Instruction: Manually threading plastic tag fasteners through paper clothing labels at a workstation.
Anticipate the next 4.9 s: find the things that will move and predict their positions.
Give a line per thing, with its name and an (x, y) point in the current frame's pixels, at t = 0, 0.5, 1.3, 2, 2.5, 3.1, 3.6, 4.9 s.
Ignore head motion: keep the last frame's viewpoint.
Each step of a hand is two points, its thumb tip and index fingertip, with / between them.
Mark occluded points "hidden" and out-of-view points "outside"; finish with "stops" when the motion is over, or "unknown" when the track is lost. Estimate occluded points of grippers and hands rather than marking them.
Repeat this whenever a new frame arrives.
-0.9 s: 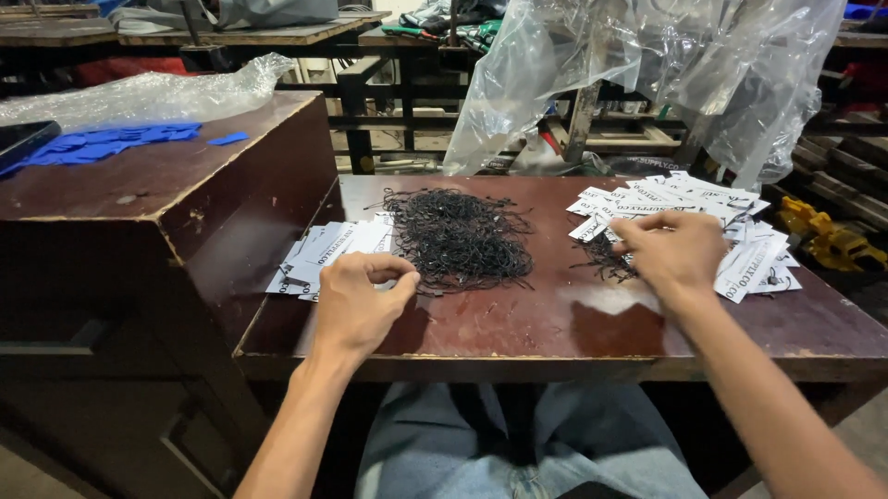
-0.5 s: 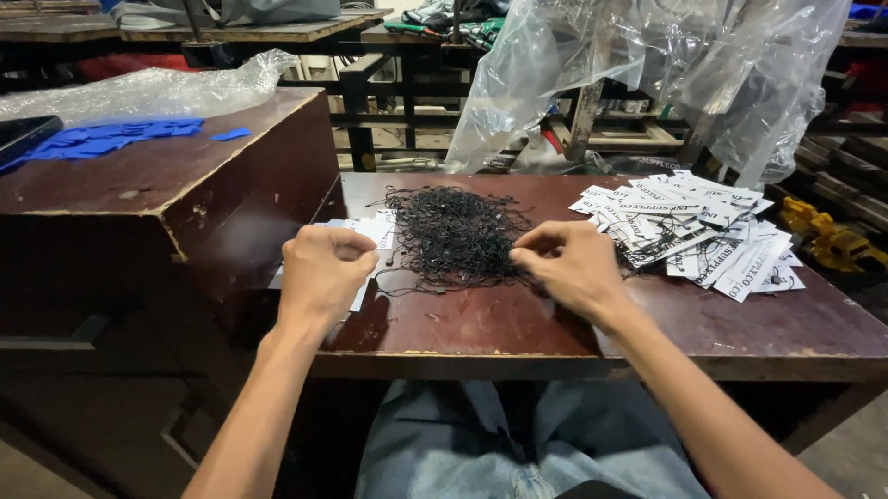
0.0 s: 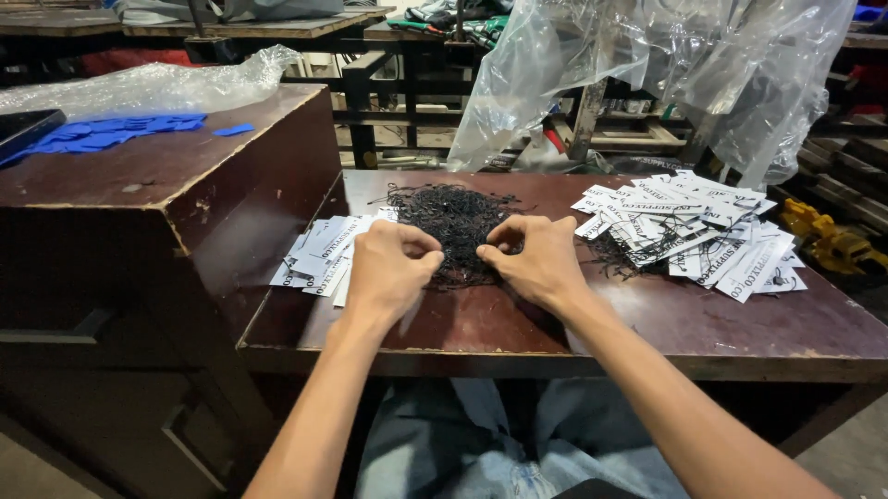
black plastic loop tag fastener: hidden hidden (441, 211) (381, 207) (369, 195) (516, 269) (506, 234) (506, 257)
left hand: (434, 256)/(442, 249) (481, 237)/(479, 212) (439, 194)/(434, 189) (386, 174)/(389, 184) (371, 162)/(377, 180) (510, 252)/(513, 242) (394, 247)/(390, 228) (439, 272)/(417, 243)
right hand: (481, 256)/(485, 248) (484, 215)/(486, 212) (481, 241)/(479, 229) (495, 245)/(496, 223) (501, 248)/(489, 238) (483, 221)/(485, 244) (498, 214)/(499, 216) (496, 254)/(500, 246)

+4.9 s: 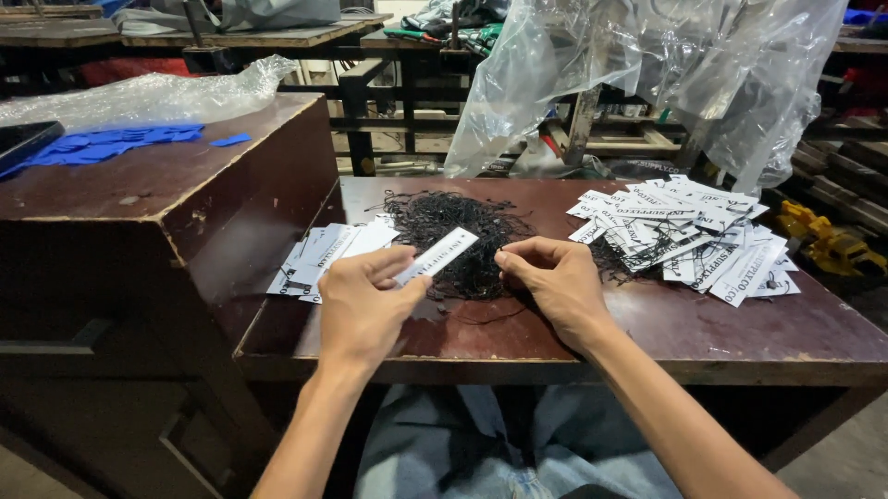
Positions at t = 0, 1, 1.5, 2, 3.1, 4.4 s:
white printed paper label: (436, 256) (464, 267) (468, 274) (462, 279) (489, 262) (465, 275)
left hand: (433, 279)/(413, 251) (456, 292)/(442, 260) (461, 299)/(447, 265) (457, 305)/(448, 271) (481, 263)/(492, 262) (378, 281)/(387, 275)

